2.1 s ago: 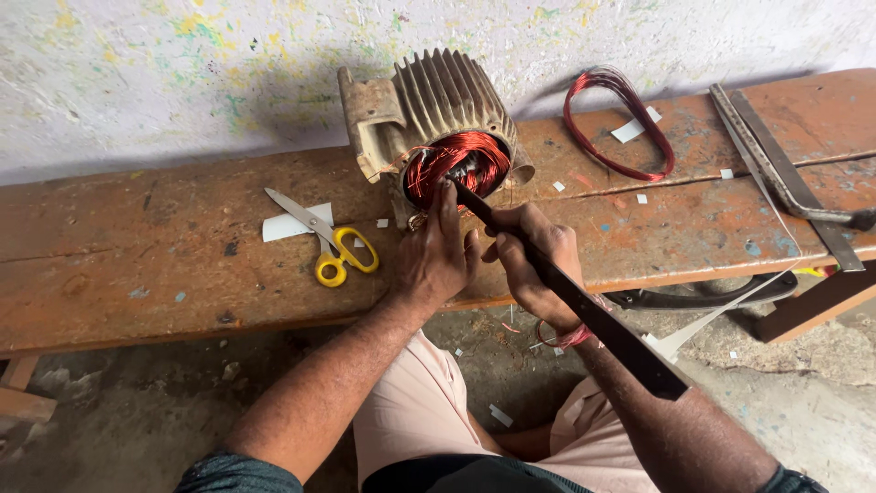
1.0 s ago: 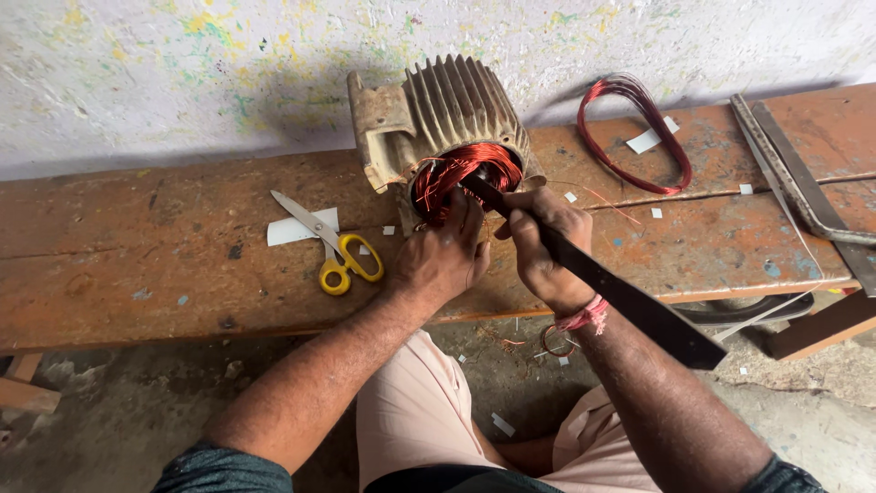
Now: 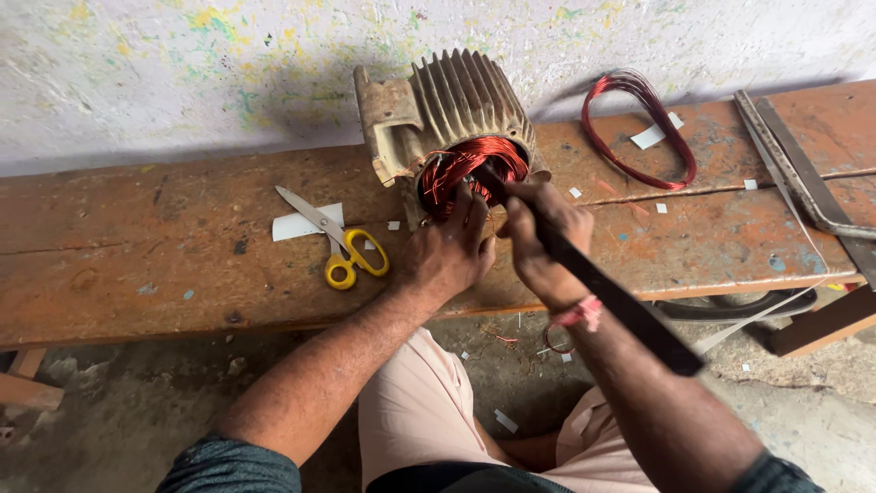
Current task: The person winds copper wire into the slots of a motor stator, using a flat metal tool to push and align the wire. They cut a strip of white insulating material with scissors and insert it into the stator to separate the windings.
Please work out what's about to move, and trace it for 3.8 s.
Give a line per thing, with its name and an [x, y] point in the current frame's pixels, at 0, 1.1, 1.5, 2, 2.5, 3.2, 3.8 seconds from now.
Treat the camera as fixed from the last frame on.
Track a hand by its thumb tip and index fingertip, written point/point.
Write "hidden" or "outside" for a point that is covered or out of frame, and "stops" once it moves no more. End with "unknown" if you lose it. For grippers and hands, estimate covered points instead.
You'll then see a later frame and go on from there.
long flat dark metal tool: [591, 275] [569, 261] [611, 281] [758, 139] [655, 207] stops
left hand: [489, 240]/[477, 193] [498, 244]/[476, 192] [488, 236]/[469, 201] [481, 248]/[480, 221] [490, 269]/[491, 251] [407, 190]/[418, 179] [451, 87]/[447, 81]
right hand: [515, 197]/[508, 190] [500, 197]/[495, 181] [530, 223]/[519, 210] [711, 145]/[733, 146] [506, 249]/[494, 218] [431, 255]/[458, 185] [453, 244]/[459, 195]

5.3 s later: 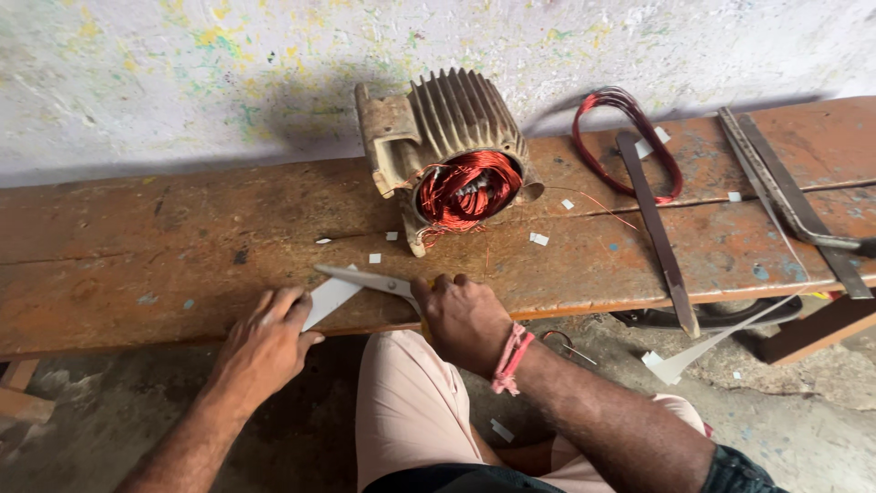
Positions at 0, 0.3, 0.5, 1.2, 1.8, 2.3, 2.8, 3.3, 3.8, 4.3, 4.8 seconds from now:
yellow-handled scissors: [408, 290] [433, 321] [598, 192] [580, 182] [580, 173] [586, 174] stops
white insulating strip: [328, 297] [312, 258] [268, 66] [578, 20] [596, 47] [596, 48] [595, 46] [598, 53] [597, 50] [598, 55] [591, 46]
left hand: [319, 339]/[305, 301] [276, 276]/[280, 273] [303, 131]/[307, 126] [563, 58]/[554, 70] [574, 79]/[572, 86] [578, 80]/[574, 88] [578, 80]/[572, 88] [580, 88]/[577, 94] [580, 83]/[573, 92] [579, 91]/[574, 97] [578, 80]/[567, 90]
right hand: [435, 310]/[428, 291] [492, 362]/[467, 316] [620, 312]/[602, 199] [573, 242]/[569, 193] [568, 237]/[584, 162] [576, 235]/[589, 165] [575, 239]/[589, 166] [578, 234]/[587, 160] [581, 234]/[586, 160] [587, 225]/[584, 157] [590, 227]/[584, 158]

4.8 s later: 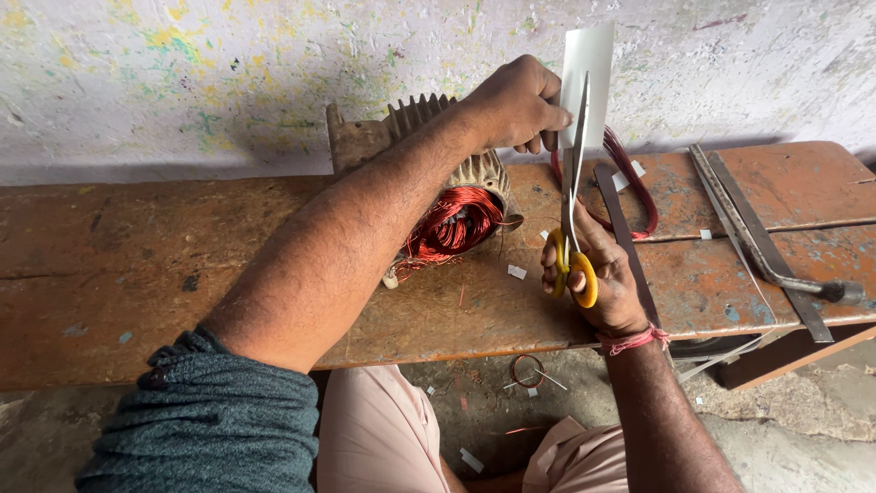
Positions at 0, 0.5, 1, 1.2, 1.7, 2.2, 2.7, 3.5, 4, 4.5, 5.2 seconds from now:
yellow-handled scissors: [572, 210] [572, 209] [571, 209] [569, 209] [574, 207] [573, 213] [572, 220] [573, 224] [578, 220] [579, 222] [589, 285]
white insulating strip: [586, 88] [586, 92] [586, 92] [580, 91] [573, 135] [570, 142] [570, 146] [562, 110] [567, 130] [565, 133] [543, 76]
white insulating offcut: hidden hidden hidden hidden [596, 135] [593, 140] [595, 144] [544, 227] stops
left hand: [566, 117]/[554, 125] [566, 123]/[555, 131] [566, 122]/[551, 131] [567, 102]/[551, 112] [567, 133]/[560, 140] [568, 138]/[557, 146] [571, 144]/[561, 151] [550, 104]/[570, 95] [552, 119]/[574, 116] [551, 123]/[572, 120] [542, 71]/[555, 54]
right hand: [576, 275]/[569, 197] [579, 274]/[570, 197] [553, 281]/[573, 202] [548, 285]/[573, 204] [555, 275]/[576, 199] [550, 283]/[574, 206] [544, 294]/[576, 216] [565, 283]/[574, 209] [561, 282]/[580, 211] [562, 284]/[579, 212] [561, 356]/[600, 281]

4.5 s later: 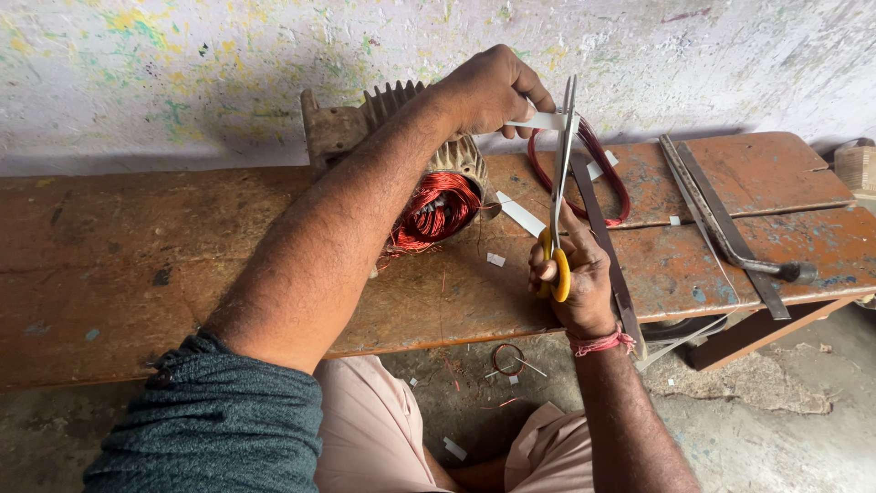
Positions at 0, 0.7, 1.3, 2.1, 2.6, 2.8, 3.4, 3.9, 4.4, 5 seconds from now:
yellow-handled scissors: [556, 208] [566, 268] [549, 255] [545, 245] stops
white insulating strip: [541, 122] [519, 66] [533, 80] [452, 303] [454, 305] [454, 306] [460, 313] [458, 322] [450, 319] [448, 259]
left hand: [528, 112]/[548, 109] [517, 61]/[530, 44] [526, 94]/[526, 88] [459, 307]/[450, 306] [456, 311]/[449, 301] [451, 313]/[446, 297] [443, 311]/[439, 315] [456, 328]/[428, 326] [431, 312]/[410, 321] [346, 250]/[326, 286]
right hand: [540, 268]/[556, 199] [540, 338]/[576, 265] [543, 298]/[562, 267] [476, 331]/[472, 291] [463, 319]/[459, 301] [468, 315]/[463, 302] [479, 322]/[465, 312] [475, 325]/[481, 317] [472, 334]/[477, 324] [466, 272]/[461, 269]

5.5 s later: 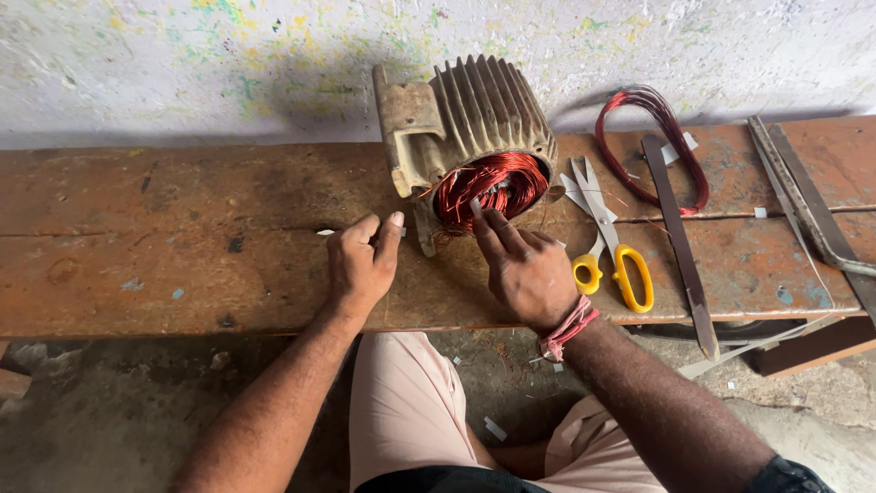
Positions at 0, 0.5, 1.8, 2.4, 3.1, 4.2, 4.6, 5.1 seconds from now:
left hand: [398, 216]/[377, 245] [400, 217]/[376, 250] [397, 218]/[376, 249] [400, 220]/[378, 249] [396, 218]/[374, 248] [467, 278]/[460, 198] stops
right hand: [502, 259]/[480, 205] [503, 242]/[481, 201] [502, 248]/[477, 199] [481, 248]/[476, 197] [500, 254]/[479, 203] [496, 238]/[483, 203] [487, 240]/[482, 196] [482, 241]/[477, 198]

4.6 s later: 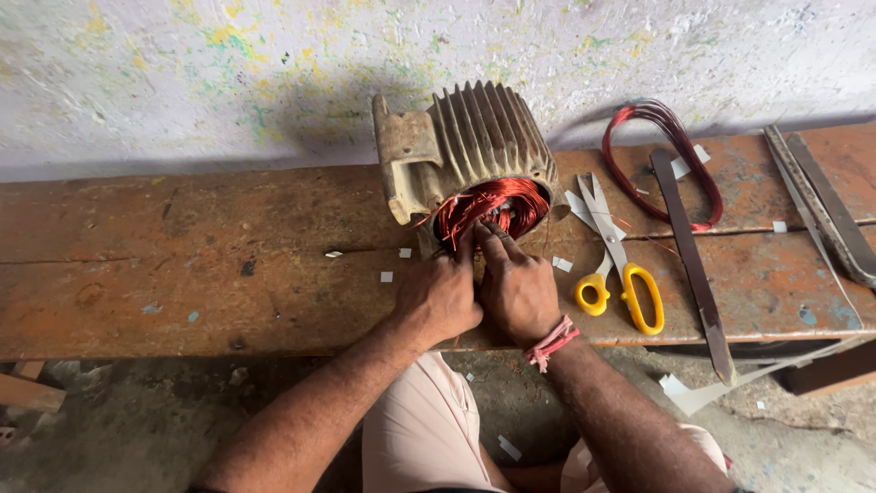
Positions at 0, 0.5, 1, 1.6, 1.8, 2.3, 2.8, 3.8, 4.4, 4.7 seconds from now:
left hand: [467, 303]/[459, 221] [472, 304]/[459, 225] [416, 135]/[399, 84] [414, 136]/[422, 107] [412, 137]/[421, 109] [413, 139]/[421, 112] [410, 140]/[420, 112] [412, 139]/[429, 123] [414, 142]/[431, 122] [418, 144]/[434, 133]
right hand: [486, 262]/[480, 218] [482, 262]/[476, 220] [479, 269]/[472, 223] [465, 268]/[482, 225] [452, 264]/[477, 225] [468, 256]/[478, 230] [473, 245]/[478, 238] [463, 252]/[481, 222] [475, 237]/[481, 231] [471, 223]/[472, 219]

